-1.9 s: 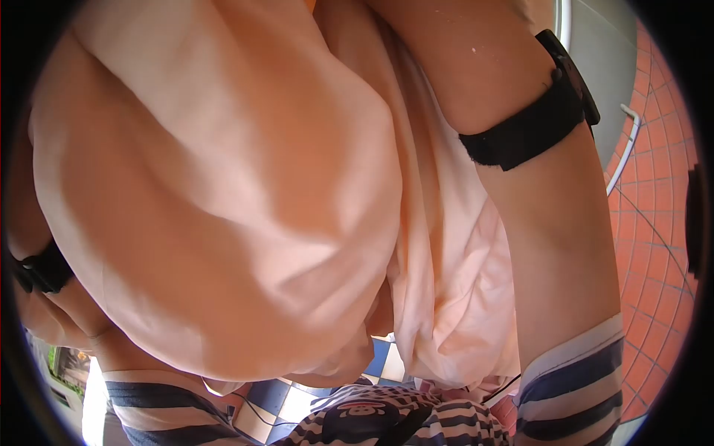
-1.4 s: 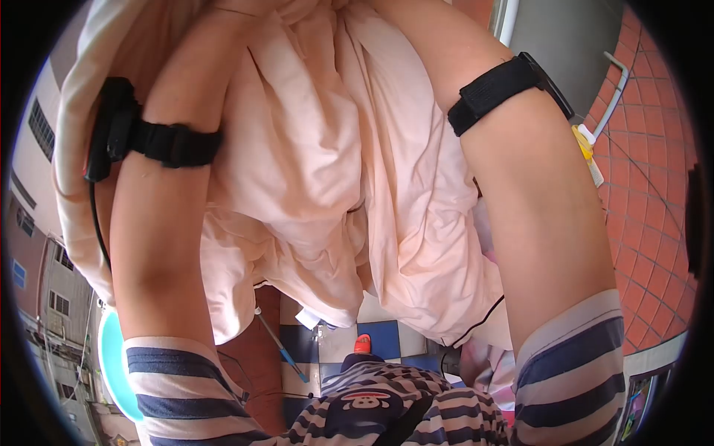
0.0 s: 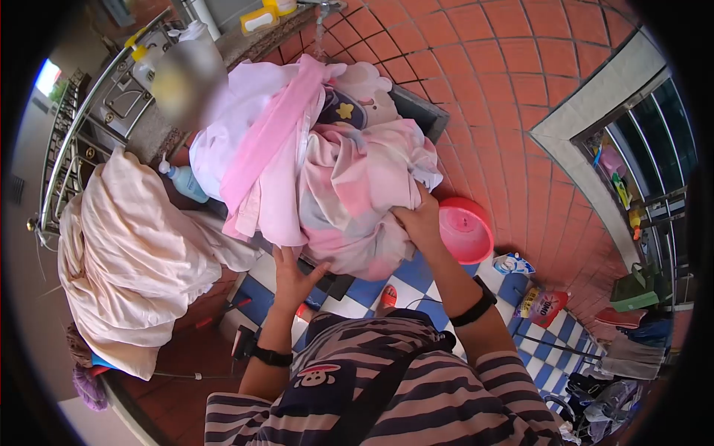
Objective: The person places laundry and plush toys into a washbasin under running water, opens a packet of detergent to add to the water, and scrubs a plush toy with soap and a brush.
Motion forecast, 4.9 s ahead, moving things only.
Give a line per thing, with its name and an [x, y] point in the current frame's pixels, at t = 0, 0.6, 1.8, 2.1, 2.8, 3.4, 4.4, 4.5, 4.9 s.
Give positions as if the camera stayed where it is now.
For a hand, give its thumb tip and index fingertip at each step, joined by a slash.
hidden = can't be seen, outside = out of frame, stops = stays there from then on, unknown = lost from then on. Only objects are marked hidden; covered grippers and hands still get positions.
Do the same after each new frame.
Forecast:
pink and grey plaid sheet: [357, 195] [356, 143] [375, 142] [367, 134] [366, 71] stops
pale pink cloth with pink border: [262, 145] [262, 145] [301, 153] [301, 145] [286, 135] [321, 187] [374, 144] [392, 109] [333, 170]
blue patterned fleece blanket: hidden hidden hidden hidden hidden [290, 140] [312, 99] [320, 70] [288, 108]
navy cartoon-print cloth: hidden hidden hidden hidden hidden [303, 87] [356, 38] [366, 0] [381, 66]
left hand: [325, 261]/[292, 229] [250, 158]/[198, 144] [353, 152]/[342, 162] [345, 146]/[338, 155] [266, 198]/[254, 195] [255, 214]/[245, 209] [320, 133]/[314, 132] [325, 113]/[315, 108] [259, 188]/[241, 187]
right hand: [391, 204]/[400, 180] [395, 129]/[427, 87] [369, 141]/[366, 133] [362, 129]/[362, 121] [312, 106]/[313, 96] [369, 187]/[345, 194] [375, 47]/[360, 47] [394, 11]/[378, 10] [415, 98]/[406, 84]

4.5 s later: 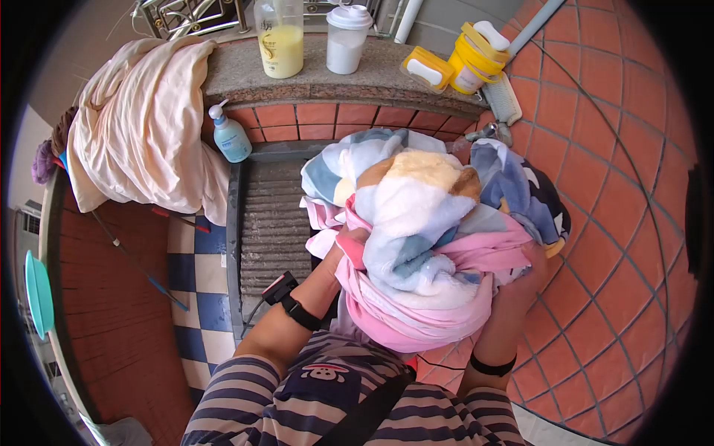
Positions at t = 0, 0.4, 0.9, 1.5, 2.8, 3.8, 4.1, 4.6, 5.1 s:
pink and grey plaid sheet: [411, 291] [411, 291] [411, 291] [411, 291] [365, 269] [356, 282] [339, 293] [341, 303] [431, 266]
pale pink cloth with pink border: [413, 301] [335, 261] [291, 231] stops
blue patterned fleece blanket: [402, 206] [348, 192] [356, 180] [368, 181] [337, 159] stops
navy cartoon-print cloth: [522, 195] [462, 247] [443, 248] [451, 244] [488, 296] stops
blue striped pillow: hidden hidden hidden hidden hidden hidden [345, 270] [438, 252] [549, 276]
left hand: [367, 236]/[370, 216] [264, 217]/[256, 197] [342, 261]/[331, 226] [343, 233]/[332, 205] [215, 257]/[216, 215] [319, 302]/[323, 289] [305, 338]/[310, 299] [258, 352]/[255, 272] [401, 265]/[384, 178]
right hand: [526, 241]/[518, 214] [445, 304]/[459, 278] [379, 292]/[383, 283] [411, 287]/[412, 278] [412, 322]/[416, 302] [340, 349]/[338, 325] [363, 281]/[372, 252] [487, 243]/[477, 238] [604, 305]/[603, 284]

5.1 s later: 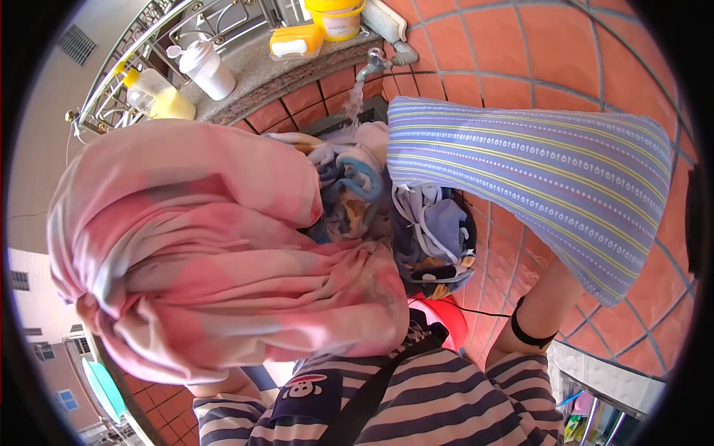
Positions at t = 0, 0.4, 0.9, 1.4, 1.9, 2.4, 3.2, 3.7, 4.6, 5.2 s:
pink and grey plaid sheet: [218, 251] [311, 239] [306, 237] [294, 226] [301, 251] [249, 280] [143, 310] [219, 268] [301, 226] [376, 205]
pale pink cloth with pink border: [276, 327] [276, 327] [276, 327] [276, 327] [276, 327] [276, 327] [276, 327] [276, 327] [276, 327] [219, 297]
blue patterned fleece blanket: [340, 178] [340, 178] [340, 178] [340, 178] [340, 178] [340, 178] [340, 178] [340, 178] [177, 274] [168, 189]
navy cartoon-print cloth: [432, 236] [432, 236] [432, 236] [422, 221] [417, 246] [421, 244] [421, 244] [421, 244] [421, 244] hidden
blue striped pillow: [535, 178] [533, 198] [374, 180] [374, 180] [374, 180] [374, 180] [374, 180] [374, 180] hidden hidden
left hand: [168, 263]/[184, 195] [267, 263]/[258, 248] [246, 270]/[222, 238] [324, 208]/[310, 163] [324, 227]/[313, 205] [178, 324]/[184, 294] [128, 365]/[132, 331] unknown
right hand: [606, 192]/[587, 162] [629, 187]/[609, 153] [455, 102]/[453, 107] [393, 221]/[418, 180] [385, 238]/[394, 220] [392, 237]/[402, 218] [222, 162]/[215, 157] unknown

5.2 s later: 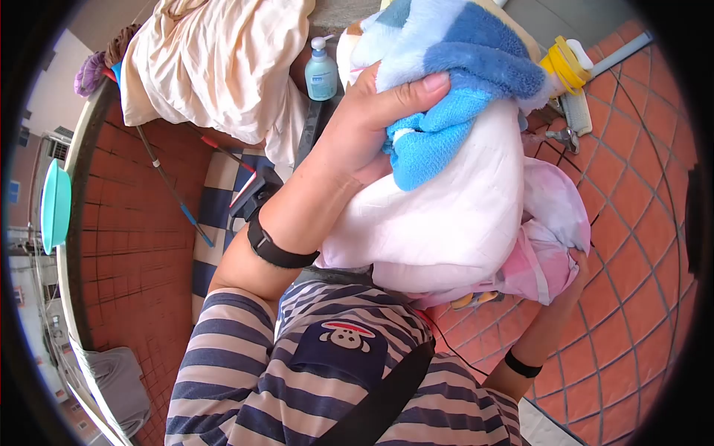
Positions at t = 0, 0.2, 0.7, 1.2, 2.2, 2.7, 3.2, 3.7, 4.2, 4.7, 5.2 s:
pink and grey plaid sheet: [547, 234] [514, 227] [495, 206] [484, 209] [477, 224] [483, 235] [459, 268] [467, 238] [477, 232] stops
pale pink cloth with pink border: [430, 217] [416, 234] [387, 256] [387, 256] [387, 256] [387, 256] [387, 256] [387, 256] [397, 230] [407, 214] [403, 209]
blue patterned fleece blanket: [446, 78] [413, 110] [393, 154] [420, 165] [439, 147] [437, 179] [418, 179] [428, 148] stops
left hand: [436, 86]/[452, 64] [448, 167]/[455, 133] [340, 102]/[315, 93] [438, 203]/[439, 173] [425, 134]/[415, 121] [455, 193]/[459, 172] [447, 176]/[444, 176] [430, 194]/[423, 157] [415, 243]/[417, 217] [415, 224]/[414, 209] [404, 229]/[403, 221]
right hand: [573, 246]/[567, 231] [527, 259]/[536, 238] [530, 214]/[558, 199] [470, 180]/[481, 163] [459, 170]/[464, 165] [488, 181]/[499, 162] [455, 164]/[462, 161] [473, 164]/[479, 153] [427, 220]/[437, 205] [398, 182]/[403, 182] [389, 176]/[393, 171]

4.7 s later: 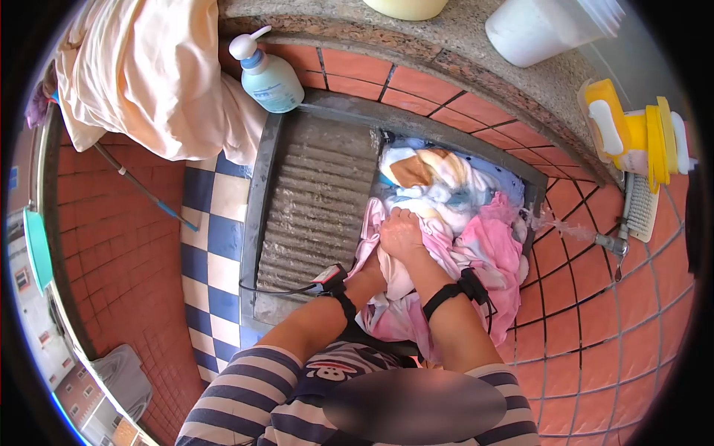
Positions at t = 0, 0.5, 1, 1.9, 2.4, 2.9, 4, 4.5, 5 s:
pink and grey plaid sheet: [474, 262] [474, 262] [456, 266] [443, 248] [453, 249] [437, 290] [435, 317] [411, 322] [477, 310]
pale pink cloth with pink border: [393, 256] [387, 254] [395, 283] [398, 261] [457, 297] [457, 297] hidden hidden hidden
navy cartoon-print cloth: hidden hidden hidden [461, 332] [464, 326] [449, 309] [465, 321] [459, 319] [475, 445]
left hand: [399, 274]/[403, 251] [387, 270]/[389, 257] [375, 349]/[385, 311] [393, 293]/[404, 270] [490, 327]/[519, 321] [385, 334]/[401, 324] [425, 303]/[416, 285] [334, 326]/[344, 314] [327, 343]/[326, 303]
right hand: [385, 225]/[392, 223] [373, 221]/[380, 212] [424, 336]/[451, 317] [400, 290]/[406, 273] [436, 340]/[463, 339] [387, 321]/[400, 313] [422, 330]/[433, 318] [445, 308]/[457, 311] outside/[386, 434]

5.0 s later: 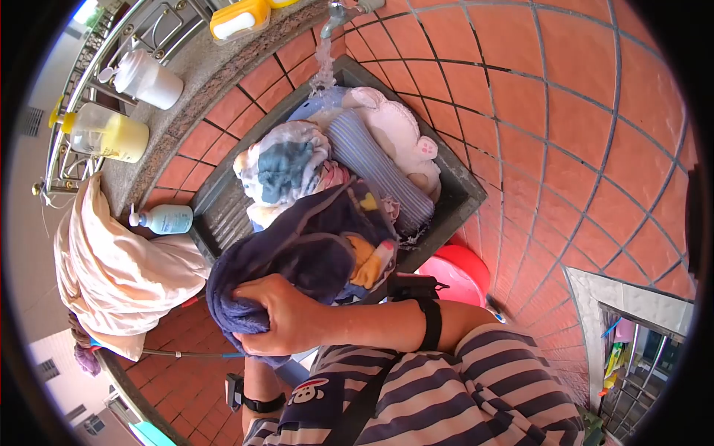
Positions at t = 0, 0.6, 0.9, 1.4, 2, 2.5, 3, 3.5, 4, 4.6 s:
pink and grey plaid sheet: [332, 176] [349, 181] stops
navy cartoon-print cloth: [301, 256] [341, 235] [344, 234] [351, 233] [340, 236] stops
blue striped pillow: [377, 169] [377, 169] [377, 169] [358, 150] [288, 175] [237, 245] [238, 245] [238, 245] [221, 233] [203, 219]
pink plush bear pillow: [398, 136] [398, 136] [398, 136] [398, 136] [398, 136] [388, 136] [386, 161] [403, 122] [242, 201] [249, 196]
left hand: [280, 304]/[261, 281] [340, 259]/[336, 230] [340, 238]/[341, 227] [338, 247]/[337, 230] [264, 249]/[252, 231] [241, 249]/[212, 243] [240, 245]/[211, 241] [239, 245]/[211, 242] [213, 260]/[202, 254] [233, 233]/[208, 234]
right hand: [248, 329]/[249, 309] [369, 262]/[376, 245] [371, 250]/[377, 243] [373, 179]/[389, 153] [288, 204]/[310, 161] [396, 152]/[425, 116] [385, 173]/[396, 157] [415, 127]/[423, 103] [283, 183]/[290, 163] [364, 156]/[388, 152]

